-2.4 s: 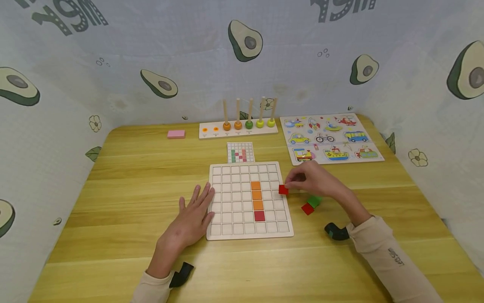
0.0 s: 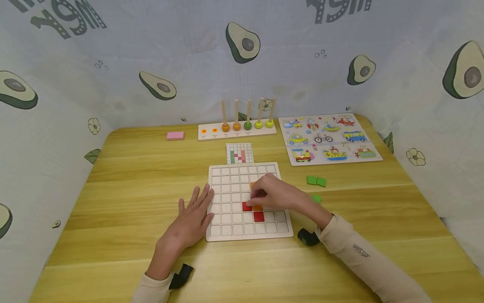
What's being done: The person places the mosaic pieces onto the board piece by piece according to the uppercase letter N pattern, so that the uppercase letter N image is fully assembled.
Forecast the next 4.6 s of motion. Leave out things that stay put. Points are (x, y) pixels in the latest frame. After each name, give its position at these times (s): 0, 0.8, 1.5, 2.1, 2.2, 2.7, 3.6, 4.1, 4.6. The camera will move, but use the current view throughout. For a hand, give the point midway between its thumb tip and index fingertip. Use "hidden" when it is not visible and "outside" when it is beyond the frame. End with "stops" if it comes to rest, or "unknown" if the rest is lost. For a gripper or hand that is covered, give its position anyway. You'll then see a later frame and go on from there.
red square mosaic tile: (307, 209) (307, 209) (306, 209) (306, 209) (306, 210) (306, 209) (276, 191) (247, 191) (238, 196)
right hand: (259, 207) (308, 204) (316, 212) (316, 213) (316, 213) (317, 210) (286, 189) (257, 189) (246, 195)

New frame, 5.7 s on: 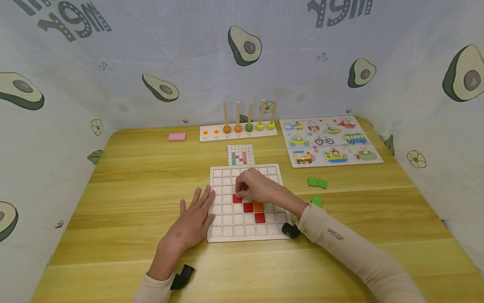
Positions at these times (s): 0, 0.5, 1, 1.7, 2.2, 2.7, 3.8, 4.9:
green square mosaic tile: (312, 182) (312, 182) (312, 182) (312, 182) (313, 181) (311, 182) (311, 184) (281, 175)
right hand: (245, 199) (246, 198) (278, 183) (322, 181) (323, 184) (323, 184) (322, 182) (292, 172)

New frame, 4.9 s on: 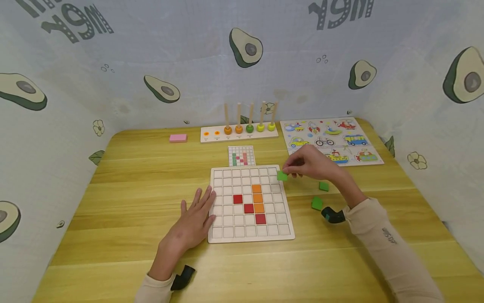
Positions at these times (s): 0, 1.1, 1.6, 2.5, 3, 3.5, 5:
green square mosaic tile: (282, 176) (234, 187) (230, 191) stops
right hand: (293, 173) (243, 184) (237, 189) (237, 193) (236, 194) (253, 190) (336, 187)

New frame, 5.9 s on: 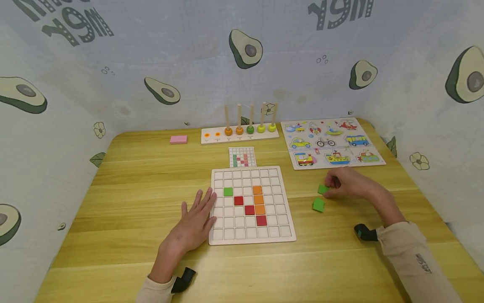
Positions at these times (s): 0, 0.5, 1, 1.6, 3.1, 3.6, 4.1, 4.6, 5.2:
green square mosaic tile: (322, 189) (320, 193) (309, 187) (264, 189) (228, 202) stops
right hand: (336, 193) (333, 194) (320, 187) (274, 187) (238, 200) (237, 201) (242, 202) (292, 189) (327, 206)

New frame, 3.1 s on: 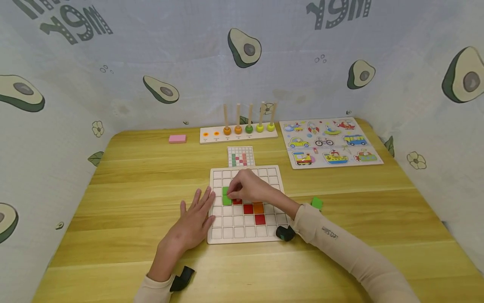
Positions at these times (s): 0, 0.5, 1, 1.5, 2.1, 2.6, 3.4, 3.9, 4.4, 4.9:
green square mosaic tile: (318, 205) (318, 205) (318, 205) (318, 205) (316, 204) (315, 205) (316, 204) (304, 197) (275, 189) (250, 193)
right hand: (236, 199) (236, 200) (241, 201) (290, 188) (325, 205) (327, 206) (327, 204) (314, 196) (287, 187) (260, 191)

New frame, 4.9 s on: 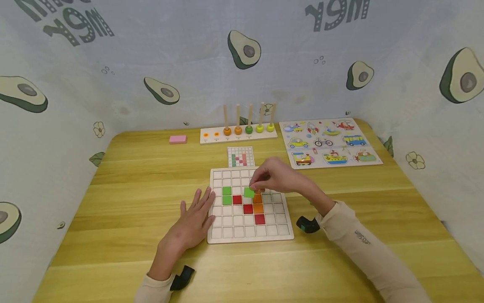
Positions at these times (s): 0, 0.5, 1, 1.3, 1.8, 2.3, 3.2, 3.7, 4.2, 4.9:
green square mosaic tile: (250, 193) (232, 202) (227, 209) stops
green square mosaic tile: (316, 201) (316, 201) (316, 201) (316, 201) (316, 201) (316, 201) (315, 200) (314, 199) (315, 201) (304, 197)
right hand: (260, 191) (241, 199) (236, 207) (236, 209) (237, 209) (276, 200) (326, 202) (326, 203) (326, 204) (314, 195)

